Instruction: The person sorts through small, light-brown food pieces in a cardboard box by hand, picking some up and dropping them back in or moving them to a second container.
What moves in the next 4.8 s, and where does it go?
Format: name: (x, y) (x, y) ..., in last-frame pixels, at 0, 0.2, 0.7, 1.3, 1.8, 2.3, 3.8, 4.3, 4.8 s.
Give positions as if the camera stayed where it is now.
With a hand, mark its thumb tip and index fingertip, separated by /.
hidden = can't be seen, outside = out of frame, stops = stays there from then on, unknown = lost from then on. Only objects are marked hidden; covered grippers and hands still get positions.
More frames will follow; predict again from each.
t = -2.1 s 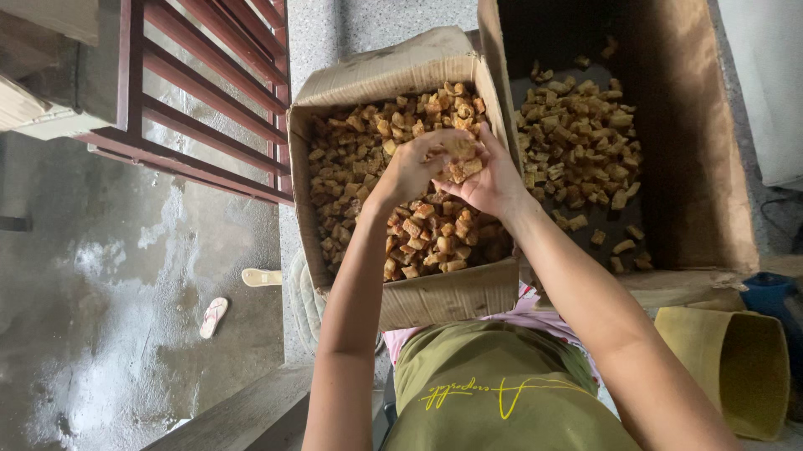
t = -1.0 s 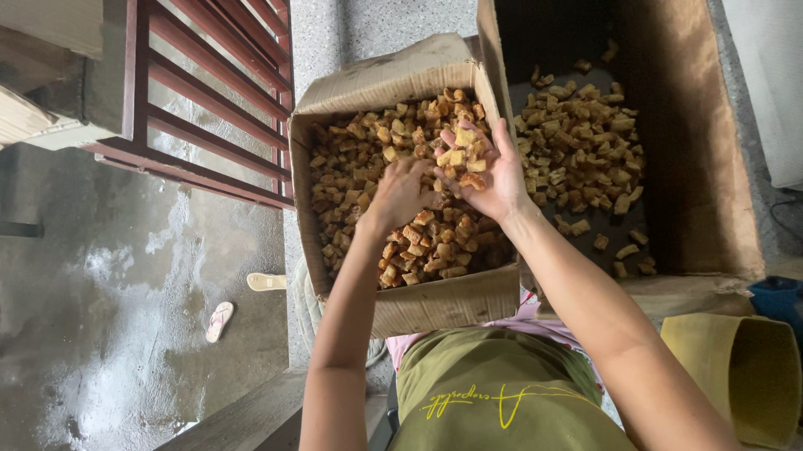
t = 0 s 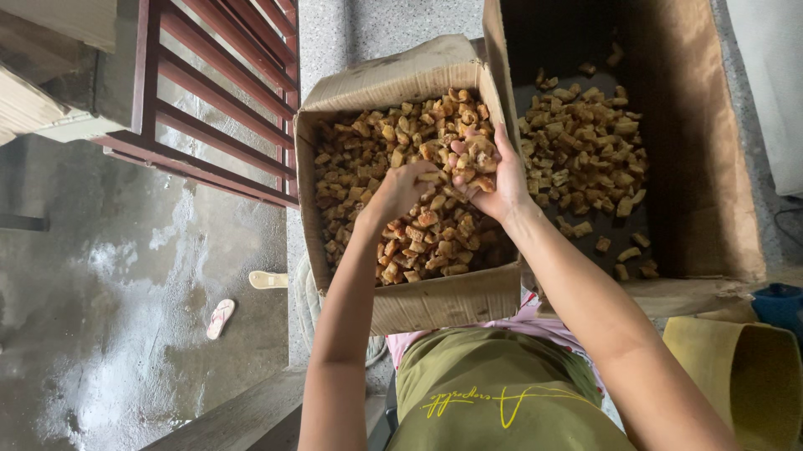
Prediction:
handful of light-brown food pieces: (476, 162) (471, 164) (469, 170) (473, 163) (477, 160) (525, 135) hidden hidden hidden
left hand: (434, 182)/(439, 168) (420, 165)/(424, 151) (462, 140)/(470, 123) (448, 168)/(459, 147) (463, 215)/(456, 186) (443, 194)/(443, 172) (477, 200)/(482, 197) (435, 144)/(445, 151) (430, 145)/(432, 126)
right hand: (503, 123)/(468, 132) (506, 125)/(468, 130) (505, 131)/(464, 144) (504, 134)/(456, 135) (518, 128)/(470, 130) (547, 99)/(524, 106) (523, 112)/(516, 117) (489, 134)/(452, 145) (495, 135)/(449, 142)

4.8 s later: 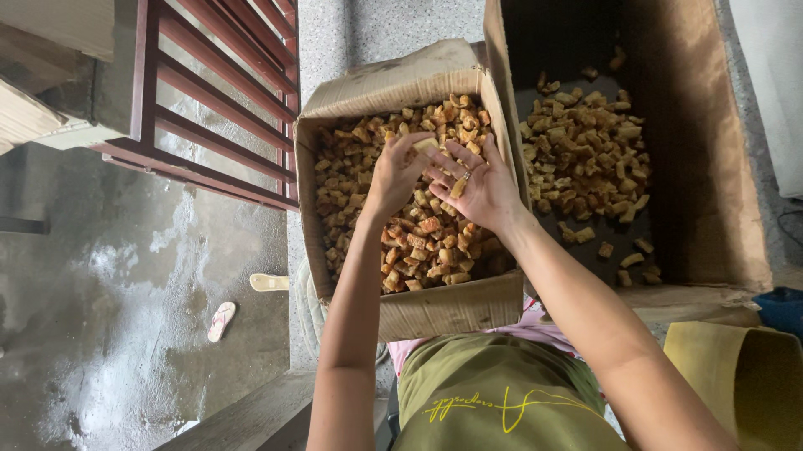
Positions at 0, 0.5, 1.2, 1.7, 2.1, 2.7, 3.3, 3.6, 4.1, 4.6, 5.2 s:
handful of light-brown food pieces: (459, 185) (465, 169) (482, 171) (464, 170) (464, 170) (468, 176) (468, 183) (463, 181) (466, 171) (473, 173) (463, 182)
left hand: (427, 151)/(429, 132) (426, 157)/(418, 126) (456, 220)/(451, 174) (404, 162)/(410, 157) (460, 150)/(462, 138) (451, 164)/(464, 155) (468, 164)/(473, 157) (434, 151)/(441, 137) (411, 158)/(415, 118) (426, 185)/(423, 175) (455, 159)/(461, 140)
right hand: (492, 140)/(447, 147) (492, 139)/(450, 146) (501, 136)/(474, 143) (498, 132)/(465, 140) (500, 136)/(452, 145) (507, 134)/(449, 137) (503, 125)/(447, 134) (507, 134)/(449, 136) (509, 130)/(463, 131) (503, 136)/(475, 142) (498, 137)/(452, 145)

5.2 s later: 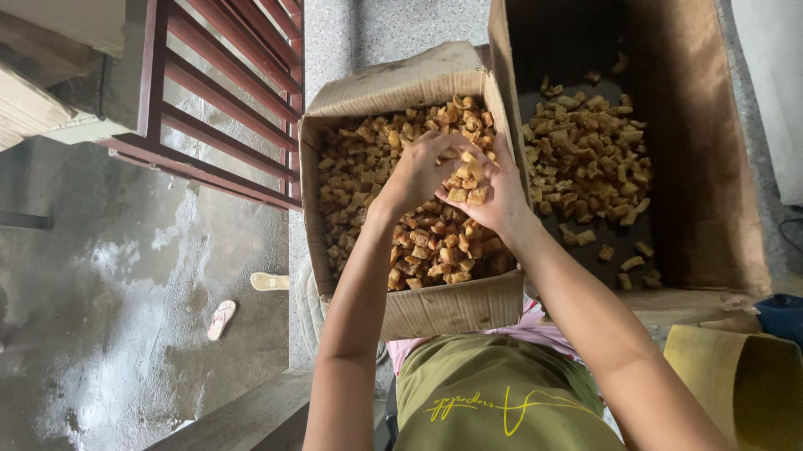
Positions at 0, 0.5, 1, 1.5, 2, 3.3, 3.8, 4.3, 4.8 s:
handful of light-brown food pieces: (468, 182) (473, 175) (475, 176) (472, 176) (597, 128) hidden hidden hidden hidden
left hand: (461, 158)/(468, 140) (449, 144)/(454, 139) (454, 155)/(451, 124) (414, 146)/(404, 116) (445, 180)/(420, 142) (415, 190)/(411, 184) (413, 211)/(417, 193) (456, 156)/(457, 148) (419, 155)/(417, 132)
right hand: (505, 138)/(459, 145) (509, 142)/(466, 135) (516, 140)/(466, 136) (494, 137)/(460, 139) (636, 86)/(599, 88) (491, 149)/(479, 160) (491, 150)/(480, 161) (492, 147)/(465, 160) (491, 152)/(464, 154)

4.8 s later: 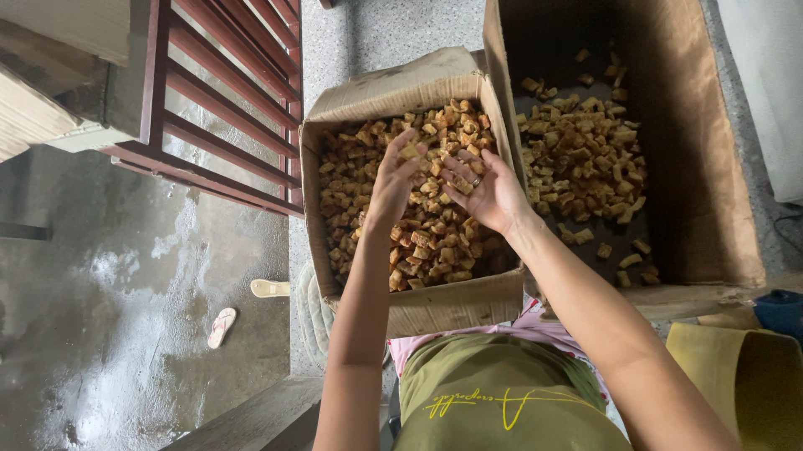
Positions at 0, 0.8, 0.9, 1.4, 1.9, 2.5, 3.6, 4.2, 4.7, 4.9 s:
handful of light-brown food pieces: (468, 172) (465, 179) (465, 179) (468, 179) (475, 178) (473, 178) (468, 189) stops
left hand: (415, 155)/(412, 132) (432, 173)/(456, 140) (426, 163)/(427, 129) (420, 158)/(431, 126) (429, 192)/(432, 187) (411, 173)/(414, 153) (448, 165)/(453, 158) (415, 163)/(436, 149) (434, 160)/(429, 155) (463, 169)/(463, 156)

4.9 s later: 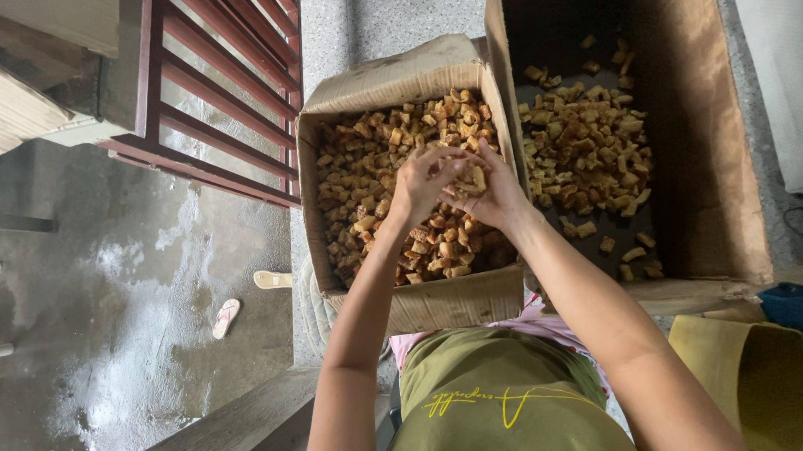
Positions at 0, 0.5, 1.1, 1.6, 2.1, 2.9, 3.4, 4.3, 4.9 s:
handful of light-brown food pieces: (465, 179) (474, 167) (475, 167) (473, 167) (476, 163) (476, 172) (478, 172) (476, 173) (471, 171)
left hand: (461, 163)/(461, 150) (418, 169)/(413, 142) (454, 173)/(457, 141) (476, 252)/(481, 218) (377, 153)/(399, 155) (438, 170)/(453, 134) (446, 202)/(438, 171) (468, 157)/(470, 146) (419, 147)/(412, 124)
right hand: (485, 140)/(453, 155) (489, 147)/(462, 147) (495, 147)/(459, 145) (495, 138)/(469, 145) (503, 137)/(469, 138) (495, 146)/(460, 146) (498, 142)/(461, 143) stops

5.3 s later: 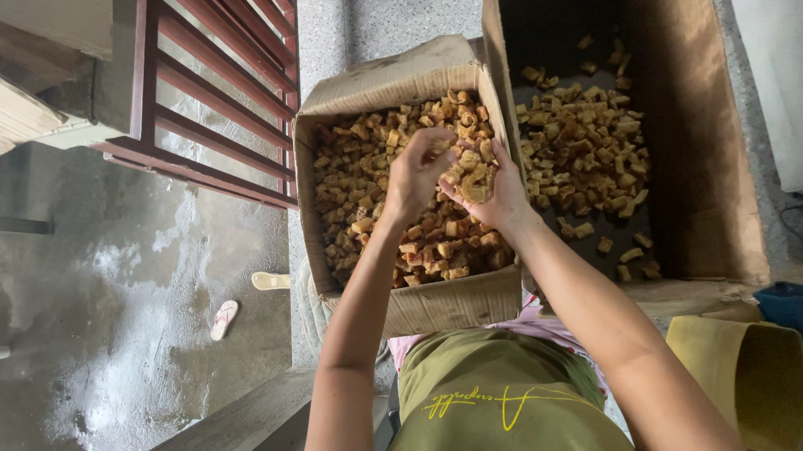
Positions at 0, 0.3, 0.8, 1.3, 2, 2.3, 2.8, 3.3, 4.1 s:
handful of light-brown food pieces: (472, 172) (473, 170) (470, 174) (462, 188) (465, 186) (468, 185) (463, 183) (458, 188) (466, 196)
left hand: (453, 159)/(451, 140) (409, 149)/(398, 122) (454, 172)/(456, 144) (449, 171)/(452, 148) (450, 155)/(452, 140) (455, 155)/(454, 141) (434, 150)/(445, 143) (437, 151)/(438, 150) (461, 161)/(467, 149)
right hand: (498, 143)/(461, 146) (496, 142)/(459, 138) (495, 146)/(463, 141) (466, 154)/(451, 159) (468, 152)/(457, 156) (470, 153)/(463, 156) (473, 148)/(453, 158) (468, 150)/(446, 164) (467, 158)/(450, 166)

